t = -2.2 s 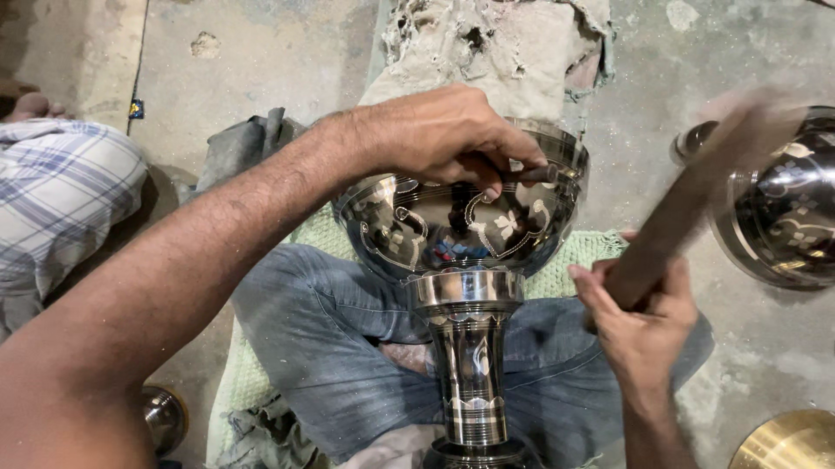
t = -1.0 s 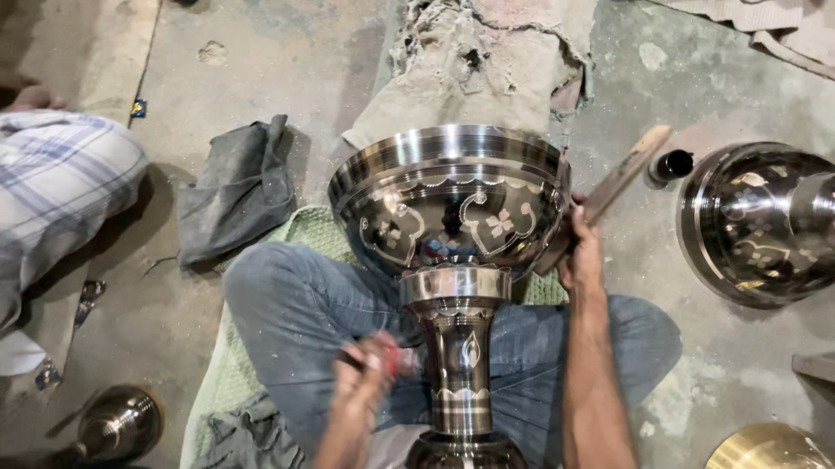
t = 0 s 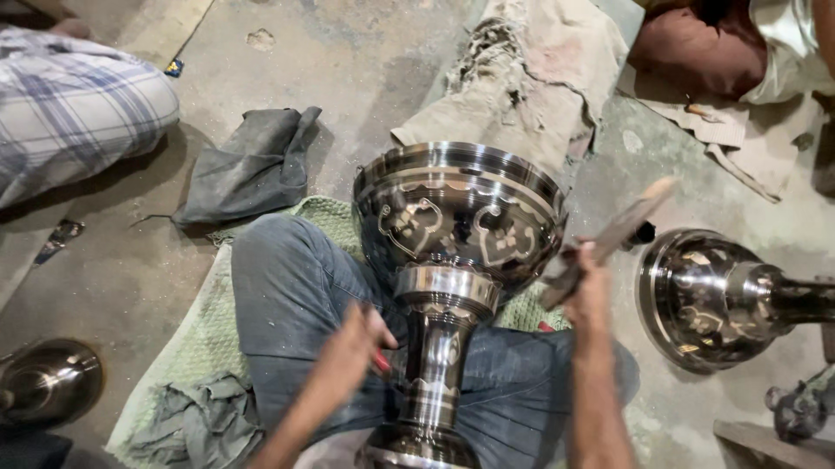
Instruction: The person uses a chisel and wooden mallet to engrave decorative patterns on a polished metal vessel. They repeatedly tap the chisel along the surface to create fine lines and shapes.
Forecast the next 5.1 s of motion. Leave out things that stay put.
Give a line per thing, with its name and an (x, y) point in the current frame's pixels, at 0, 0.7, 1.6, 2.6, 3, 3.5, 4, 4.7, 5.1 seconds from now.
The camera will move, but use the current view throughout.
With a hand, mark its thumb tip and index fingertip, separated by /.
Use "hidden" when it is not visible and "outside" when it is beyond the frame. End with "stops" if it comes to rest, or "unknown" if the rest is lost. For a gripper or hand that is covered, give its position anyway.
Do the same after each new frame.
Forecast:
small steel chisel: (369, 326) (380, 146) (380, 156) (385, 153) (400, 147) (416, 148) (413, 149) (423, 156) (449, 153)
flat wooden mallet stick: (608, 242) (542, 101) (419, 113) (385, 109) (404, 97) (488, 94) (482, 111) (484, 126) (531, 102)
left hand: (380, 313)/(380, 324) (401, 156)/(376, 129) (395, 156)/(381, 144) (406, 162)/(396, 155) (420, 157)/(401, 136) (432, 160)/(411, 130) (430, 159)/(418, 145) (437, 160)/(422, 141) (466, 164)/(448, 135)
right hand: (590, 232)/(577, 228) (609, 152)/(567, 80) (471, 91)/(451, 91) (462, 104)/(452, 103) (475, 125)/(469, 84) (579, 125)/(515, 52) (562, 118)/(514, 83) (556, 119)/(519, 90) (620, 152)/(576, 81)

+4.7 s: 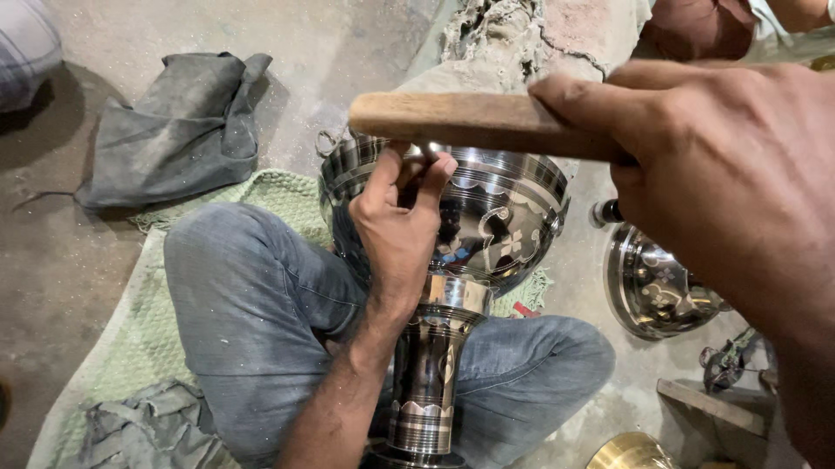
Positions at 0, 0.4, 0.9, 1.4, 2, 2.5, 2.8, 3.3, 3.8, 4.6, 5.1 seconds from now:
small steel chisel: (425, 154) (457, 149) (457, 153) (453, 174) (462, 170) (489, 155) (489, 155) (490, 162) (475, 199) (517, 155) (543, 171)
flat wooden mallet stick: (515, 125) (577, 98) (533, 106) (525, 141) (520, 132) (594, 117) (603, 119) (568, 110) (549, 162) (635, 205) (623, 256)
left hand: (443, 160)/(424, 132) (478, 165)/(457, 126) (480, 166)/(456, 138) (476, 169)/(465, 155) (482, 166)/(467, 150) (497, 170)/(495, 134) (491, 177)/(495, 132) (509, 175)/(494, 151) (504, 175)/(493, 172) (530, 167)/(522, 134) (547, 194)/(552, 153)
right hand: (615, 129)/(567, 82) (680, 173)/(646, 78) (651, 169)/(608, 81) (647, 151)/(577, 109) (636, 143)/(597, 103) (662, 204)/(664, 107) (670, 208)/(677, 108) (652, 189)/(644, 106) (662, 185)/(614, 144) (632, 277)/(651, 237) (609, 323)/(623, 283)

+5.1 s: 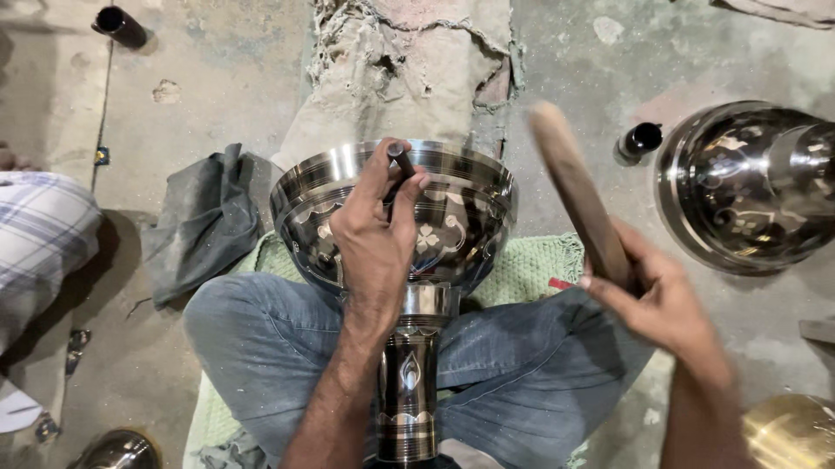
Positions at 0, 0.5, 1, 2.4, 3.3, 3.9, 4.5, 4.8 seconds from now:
small steel chisel: (401, 162) (395, 165) (394, 183) (397, 199) (433, 177) (431, 187) (422, 217) (426, 208)
flat wooden mallet stick: (584, 202) (438, 96) (428, 141) (438, 158) (513, 138) (506, 146) (474, 168) (472, 154)
left hand: (418, 181)/(400, 141) (405, 177)/(400, 159) (412, 179)/(406, 167) (417, 185)/(409, 175) (440, 183)/(439, 172) (447, 186)/(439, 176) (441, 194)/(434, 190) (439, 202)/(432, 207)
right hand: (589, 283)/(597, 232) (575, 159)/(529, 85) (549, 145)/(489, 110) (548, 168)/(513, 136) (593, 149)/(596, 125) (601, 146)/(603, 132) (588, 134)/(590, 136) (589, 144)/(592, 145)

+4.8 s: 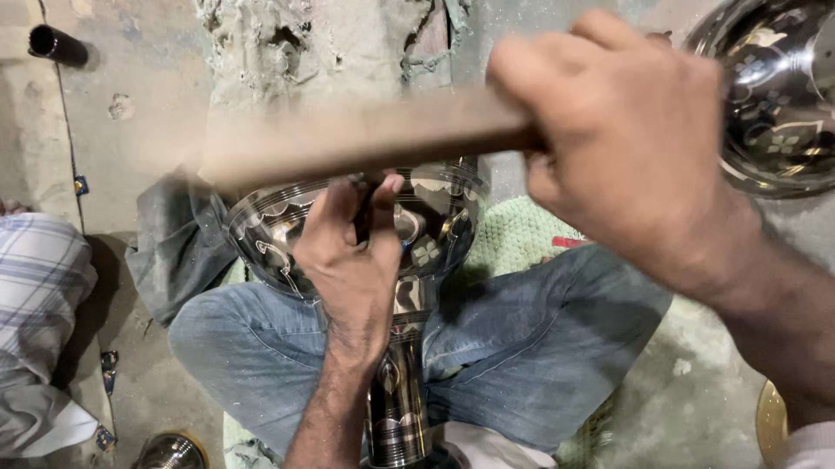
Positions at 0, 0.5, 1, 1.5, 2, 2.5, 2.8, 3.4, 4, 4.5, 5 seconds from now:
small steel chisel: (365, 202) (365, 233) (409, 147) (409, 152) (406, 173) (403, 209) (404, 204) (406, 218) (441, 109) (491, 147) (490, 148)
flat wooden mallet stick: (378, 139) (353, 185) (555, 85) (528, 120) (454, 93) (461, 158) (431, 130) (474, 167) (688, 201) (606, 217) (564, 191)
left hand: (378, 192)/(373, 199) (385, 196)/(375, 200) (427, 164)/(403, 116) (404, 181)/(401, 148) (423, 174)/(406, 147) (421, 186)/(411, 165) (414, 191)/(407, 179) (414, 213)/(410, 215) (445, 134)/(466, 76) (468, 172)/(506, 119) (464, 170)/(498, 134)
right hand: (529, 97)/(527, 100) (532, 110)/(527, 111) (589, 173)/(619, 105) (609, 171)/(577, 100) (578, 134)/(547, 70) (588, 146)/(539, 115) (578, 161)/(546, 117) (587, 157)/(551, 128) (592, 264)/(616, 240) (573, 296)/(574, 279) (553, 276)/(560, 261)

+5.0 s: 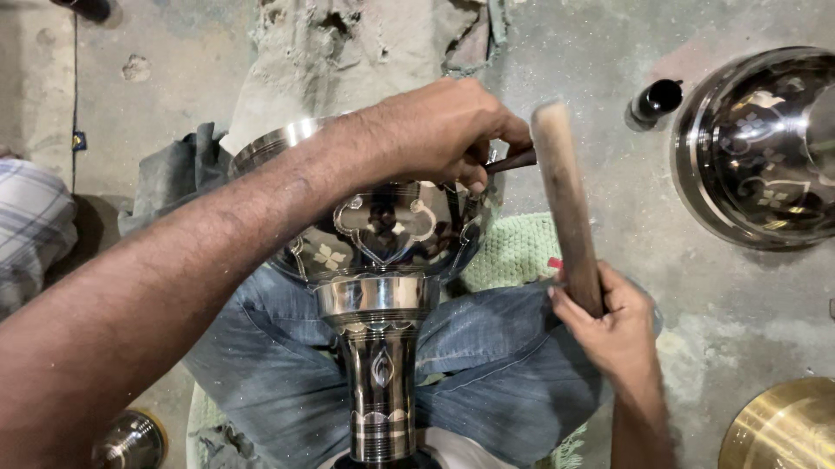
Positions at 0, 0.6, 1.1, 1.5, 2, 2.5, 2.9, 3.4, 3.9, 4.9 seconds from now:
small steel chisel: (510, 163) (501, 167) (503, 157) (506, 176) (504, 179) (499, 187) (500, 152) (476, 146) (477, 154) (469, 172)
flat wooden mallet stick: (569, 215) (586, 229) (606, 231) (573, 229) (548, 242) (601, 263) (547, 264) (560, 212) (607, 198) (539, 220)
left hand: (484, 180)/(519, 150) (466, 194)/(504, 162) (475, 183)/(517, 138) (475, 184)/(517, 164) (471, 191)/(517, 165) (469, 194)/(504, 179) (474, 164)/(508, 143) (450, 175)/(491, 126) (447, 176)/(489, 134) (431, 186)/(470, 157)
right hand: (549, 295)/(557, 281) (539, 303)/(551, 291) (559, 294)/(567, 282) (535, 302)/(548, 287) (524, 314)/(530, 306) (521, 309)/(535, 304) (508, 315)/(523, 307) (532, 291)/(544, 272) (543, 280)/(552, 269) (523, 295)/(532, 282)

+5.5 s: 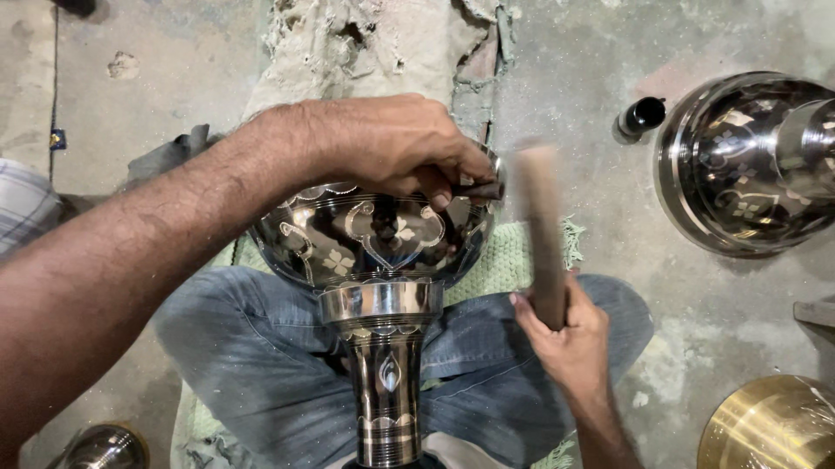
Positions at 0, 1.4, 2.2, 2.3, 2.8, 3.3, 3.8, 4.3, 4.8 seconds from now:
engraved polished metal vessel: (378, 271) (379, 272) (368, 294) (372, 291) (373, 284) (368, 285) (373, 276) stops
small steel chisel: (478, 191) (194, 240) (190, 175) (195, 164) (191, 269) (173, 208) (139, 217) (137, 169) (269, 143)
flat wooden mallet stick: (544, 241) hidden hidden hidden hidden hidden hidden hidden (720, 272)
left hand: (441, 193)/(478, 189) (201, 191)/(221, 177) (228, 153)/(219, 181) (240, 146)/(210, 160) (186, 189)/(259, 225) (195, 169)/(200, 187) (160, 208)/(166, 180) (163, 187)/(152, 143) (286, 169)/(265, 102)
right hand: (518, 300)/(533, 299) (573, 433)/(608, 408) outside/(403, 396) outside/(397, 389) outside/(391, 388) outside/(395, 386) (570, 417)/(592, 406) (578, 403)/(608, 402) (674, 350)/(691, 323)

